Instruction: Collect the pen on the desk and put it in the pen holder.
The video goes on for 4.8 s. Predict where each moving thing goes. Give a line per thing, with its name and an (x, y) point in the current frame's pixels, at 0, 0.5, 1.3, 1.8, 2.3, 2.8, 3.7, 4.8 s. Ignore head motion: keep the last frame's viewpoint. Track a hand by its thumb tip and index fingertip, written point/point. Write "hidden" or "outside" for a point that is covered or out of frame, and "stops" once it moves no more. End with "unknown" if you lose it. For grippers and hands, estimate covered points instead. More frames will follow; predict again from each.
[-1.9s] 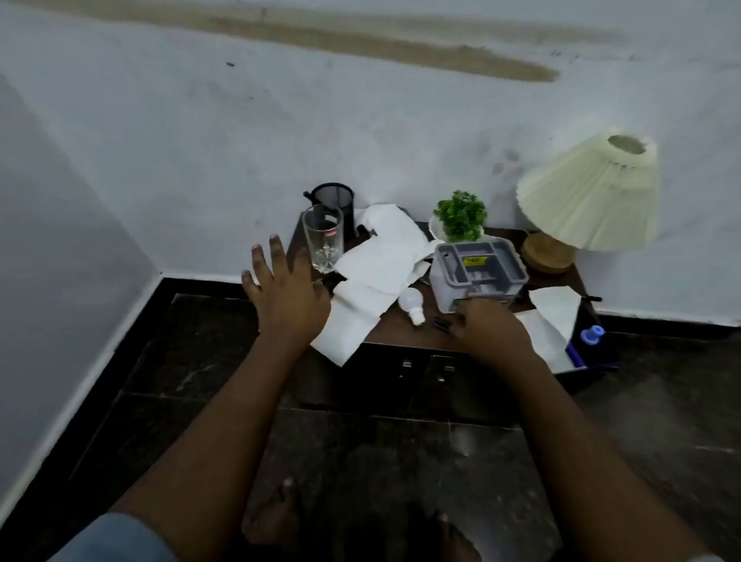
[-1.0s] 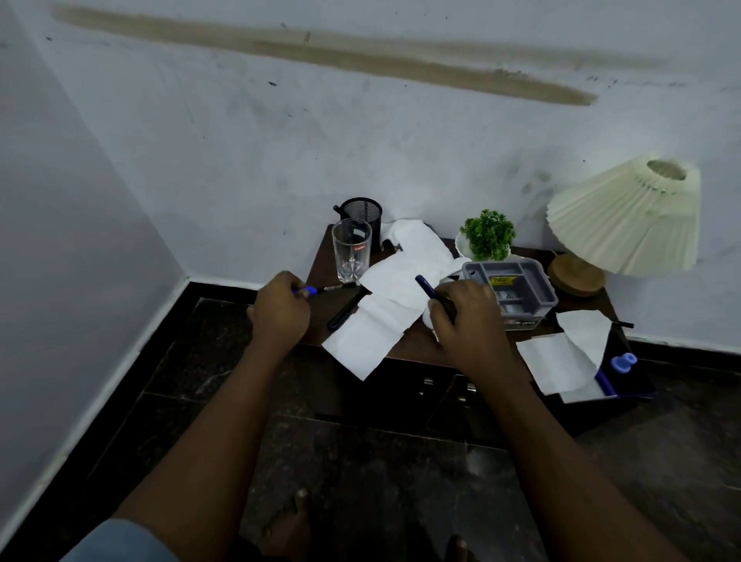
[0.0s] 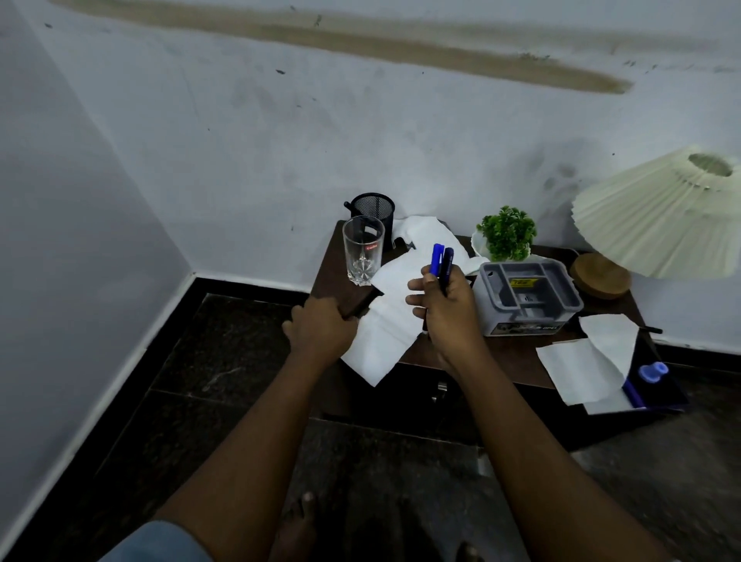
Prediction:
bunch of pens: (440, 269) (443, 272) (521, 293) (503, 276) (357, 240) (351, 239) (356, 238) (379, 264)
long white tissue: (382, 341) (382, 341) (382, 341) (382, 341) (382, 341) (382, 324) (517, 196) (401, 291)
white tissue: (402, 276) (402, 276) (402, 276) (402, 276) (402, 276) (402, 276) (502, 208) hidden
left hand: (355, 318)/(339, 321) (342, 261)/(336, 255) (509, 286)/(510, 282) (495, 308)/(505, 308) (359, 262)/(369, 263) (353, 259)/(362, 259) (357, 261)/(365, 264) (382, 287)/(389, 293)
right hand: (428, 272)/(421, 269) (432, 273)/(425, 271) (509, 283)/(504, 268) (498, 277)/(493, 259) (449, 274)/(460, 244) (401, 311)/(408, 288) (537, 213)/(531, 211) (443, 292)/(443, 282)

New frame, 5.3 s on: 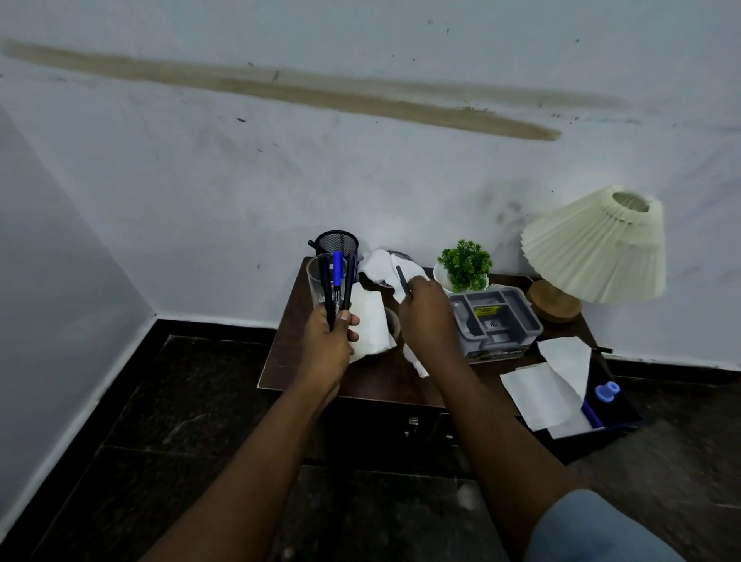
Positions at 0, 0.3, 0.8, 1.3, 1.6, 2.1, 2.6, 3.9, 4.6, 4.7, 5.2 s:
bunch of pens: (337, 286) (360, 285) (397, 289) (380, 287) (392, 289) (391, 291) (404, 293) (422, 305) (404, 293) (402, 293) (390, 293)
left hand: (342, 311)/(347, 302) (370, 311)/(381, 306) (408, 318)/(415, 316) (395, 309)/(400, 307) (406, 315)/(415, 310) (405, 317)/(412, 314) (415, 321)/(423, 315) (434, 330)/(437, 327) (421, 318)/(427, 314) (420, 318)/(427, 314) (411, 308)/(415, 300)
right hand: (410, 296)/(410, 292) (389, 307)/(390, 304) (440, 309)/(420, 300) (510, 327)/(512, 324) (539, 325)/(541, 323) (548, 352)/(543, 348) (525, 296)/(520, 291) (537, 338)/(535, 345) (551, 297)/(552, 302) (553, 287)/(558, 294) (442, 314)/(436, 323)

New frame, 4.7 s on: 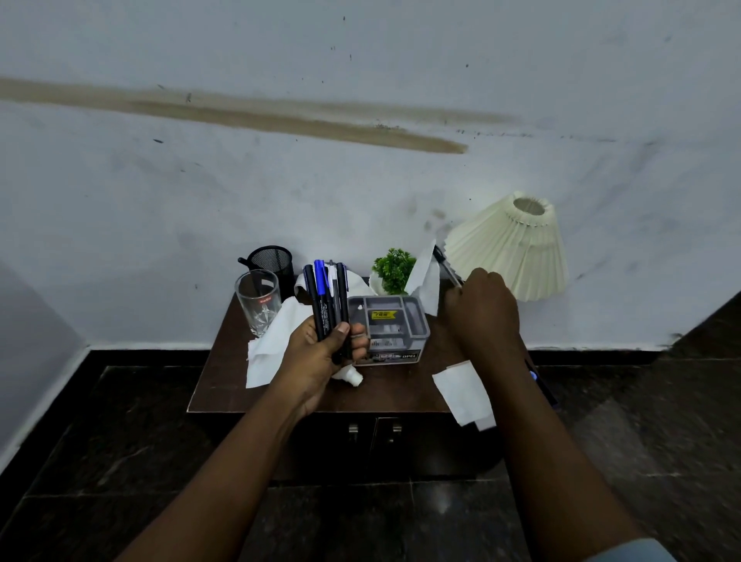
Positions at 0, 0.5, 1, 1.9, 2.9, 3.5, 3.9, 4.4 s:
bunch of pens: (328, 304) (315, 304) (303, 304) (257, 304) (349, 306) (330, 303) (337, 302) (360, 294)
grey storage box: (389, 328) (389, 328) (389, 328) (395, 331) (417, 323) stops
left hand: (346, 327)/(353, 323) (337, 318)/(341, 309) (334, 321)/(333, 313) (293, 318)/(286, 314) (309, 316)/(328, 333) (284, 305)/(320, 303) (286, 298)/(326, 304) (329, 333)/(310, 317)
right hand: (466, 288)/(471, 294) (365, 321)/(360, 330) (338, 342)/(342, 343) (407, 328)/(404, 318) (337, 287)/(330, 283) (317, 288)/(310, 278) (325, 286)/(317, 275) (353, 274)/(344, 266)

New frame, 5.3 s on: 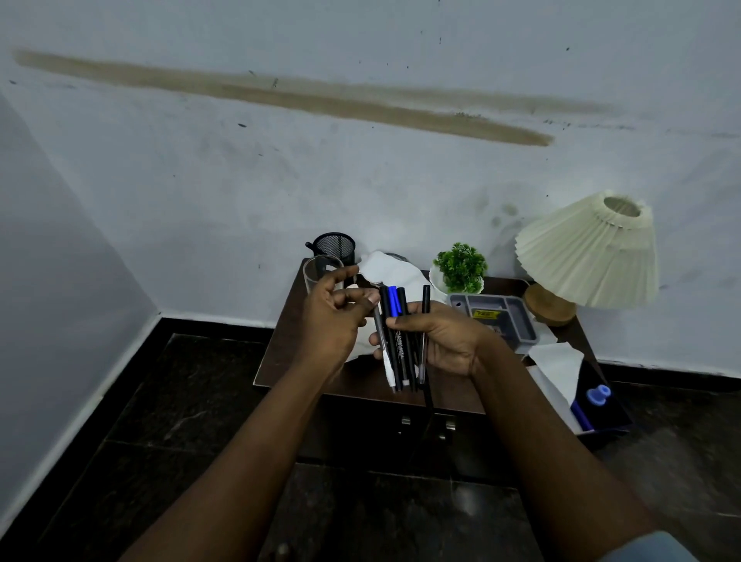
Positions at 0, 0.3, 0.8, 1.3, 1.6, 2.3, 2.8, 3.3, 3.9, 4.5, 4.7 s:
bunch of pens: (403, 336) (401, 341) (408, 324) (449, 302) (456, 299) (408, 304) (409, 302) (401, 251) (339, 205) (336, 233) (338, 232)
left hand: (376, 292)/(358, 269) (378, 300)/(364, 286) (376, 293)/(382, 291) (423, 353)/(422, 358) (359, 322)/(369, 336) (383, 312)/(388, 328) (386, 320)/(386, 335) (333, 274)/(341, 276) (329, 250)/(316, 257) (325, 221)/(317, 229) (330, 218)/(325, 224)
right hand: (389, 327)/(375, 323) (383, 333)/(372, 331) (394, 310)/(383, 310) (442, 279)/(432, 278) (452, 280)/(440, 279) (400, 296)/(393, 293) (394, 295)/(389, 288) (388, 243)/(384, 235) (326, 210)/(332, 196) (336, 219)/(328, 208) (340, 206)/(333, 198)

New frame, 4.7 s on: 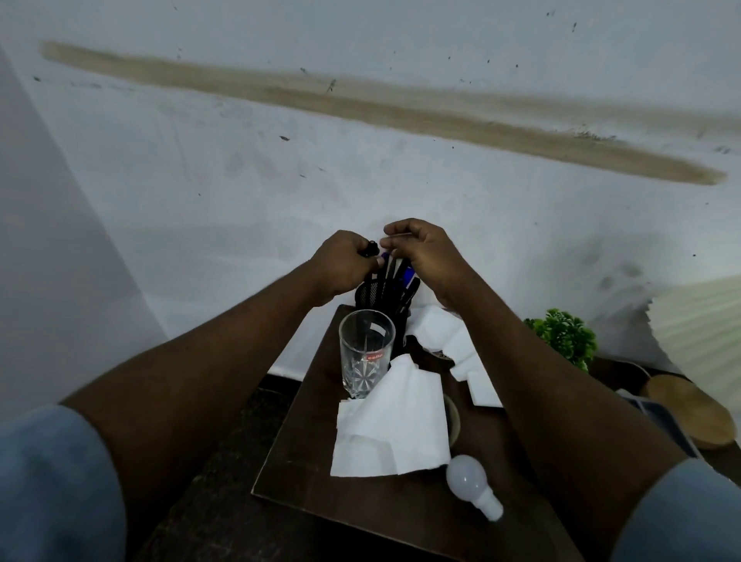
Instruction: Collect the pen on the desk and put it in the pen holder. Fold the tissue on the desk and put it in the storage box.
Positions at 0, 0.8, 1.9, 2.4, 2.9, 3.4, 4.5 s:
long white tissue: (394, 422) (394, 422) (394, 422) (390, 445) (596, 372) (452, 382) (603, 474)
white tissue: hidden hidden hidden hidden (417, 415) (421, 435) outside
left hand: (380, 260)/(372, 267) (379, 286)/(365, 283) (373, 262)/(370, 258) (389, 371)/(341, 325) (380, 394)/(331, 350) (387, 434)/(378, 418) (500, 421)/(507, 430)
right hand: (395, 246)/(387, 235) (420, 273)/(427, 275) (416, 277)/(415, 260) (406, 428)/(428, 390) (605, 361)/(591, 335) (462, 356)/(468, 334) (568, 417)/(578, 391)

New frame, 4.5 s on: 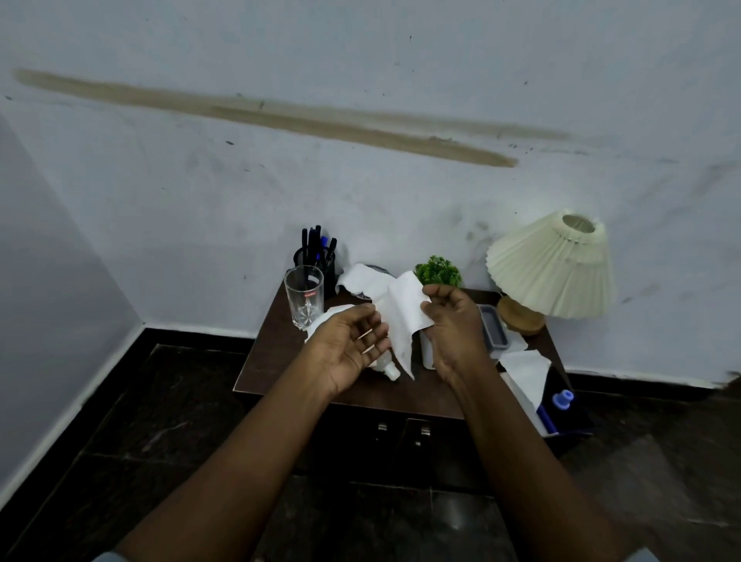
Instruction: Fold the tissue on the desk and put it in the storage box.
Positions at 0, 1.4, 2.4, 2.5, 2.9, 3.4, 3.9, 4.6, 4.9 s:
long white tissue: (401, 313) (388, 324) (392, 313) (392, 310) (355, 338) (361, 337) (384, 340) (364, 317) (365, 326)
ink-stained white tissue: (524, 377) (524, 377) (524, 377) (524, 377) (524, 377) (499, 394) (483, 330) (374, 330) (376, 358)
left hand: (377, 314)/(379, 316) (364, 333)/(358, 307) (328, 294)/(337, 287) (325, 295)/(332, 283) (327, 305)/(327, 302) (336, 305)/(338, 299) (374, 306)/(378, 307) (354, 293)/(367, 292) (369, 305)/(375, 306)
right hand: (419, 310)/(421, 294) (425, 313)/(429, 300) (475, 292)/(451, 287) (459, 299)/(454, 292) (550, 321)/(548, 317) (531, 371)/(527, 366) (510, 291)/(503, 290) (385, 334)/(380, 326) (381, 341)/(370, 329)

